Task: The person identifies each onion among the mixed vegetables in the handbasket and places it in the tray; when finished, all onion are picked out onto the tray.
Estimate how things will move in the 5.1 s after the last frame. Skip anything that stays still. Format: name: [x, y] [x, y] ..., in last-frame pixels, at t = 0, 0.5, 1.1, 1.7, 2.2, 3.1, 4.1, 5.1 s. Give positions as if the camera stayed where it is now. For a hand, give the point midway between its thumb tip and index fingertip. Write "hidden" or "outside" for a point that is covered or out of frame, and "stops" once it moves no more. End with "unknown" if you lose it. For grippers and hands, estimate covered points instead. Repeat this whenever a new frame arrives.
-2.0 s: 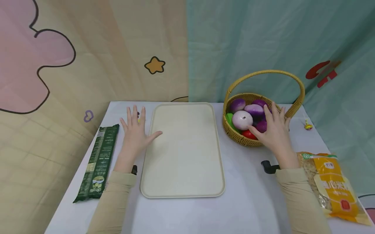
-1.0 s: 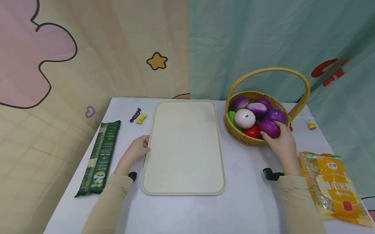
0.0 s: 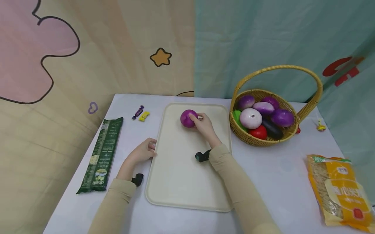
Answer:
pale white-lilac onion: [251, 118] [251, 118] [251, 118] [249, 117] [250, 118] [208, 113] [202, 116] [202, 116]
left hand: [154, 149] [154, 150] [155, 144] [156, 141] stops
right hand: [192, 115] [188, 114] [213, 109] [256, 116] [251, 119] [208, 113] [206, 112] [261, 104]

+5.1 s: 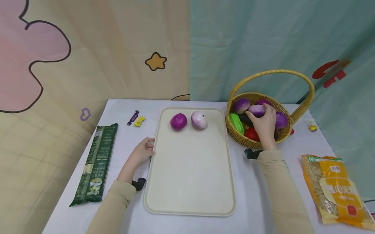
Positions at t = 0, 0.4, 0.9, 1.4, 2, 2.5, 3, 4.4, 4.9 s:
flat white and purple onion: [257, 110] [256, 111] [236, 118] [187, 132] [177, 137] stops
violet onion: [281, 120] [281, 120] [281, 120] [281, 120] [281, 120] [281, 120] [281, 120] [269, 115] [222, 125]
right hand: [256, 107] [255, 109] [236, 115] [186, 133] [176, 137] [178, 137] [225, 120] [269, 112] [223, 125]

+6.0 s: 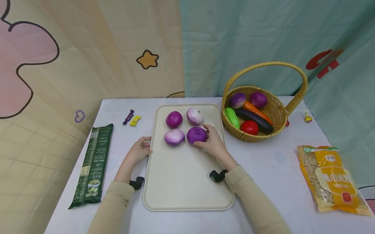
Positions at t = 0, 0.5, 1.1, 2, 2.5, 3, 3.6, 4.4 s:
dark purple onion with pale patch: [237, 100] [237, 100] [238, 100] [220, 123] [179, 155] [171, 158] stops
right hand: [198, 133] [231, 103] [239, 97] [224, 120] [179, 155] [172, 158] [175, 155] [262, 84]

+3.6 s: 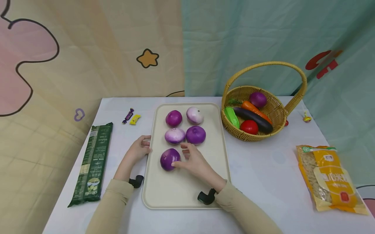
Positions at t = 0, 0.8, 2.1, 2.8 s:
round magenta onion: [258, 99] [258, 99] [255, 100] [198, 153]
right hand: [175, 153] [262, 84] [257, 95] [196, 154]

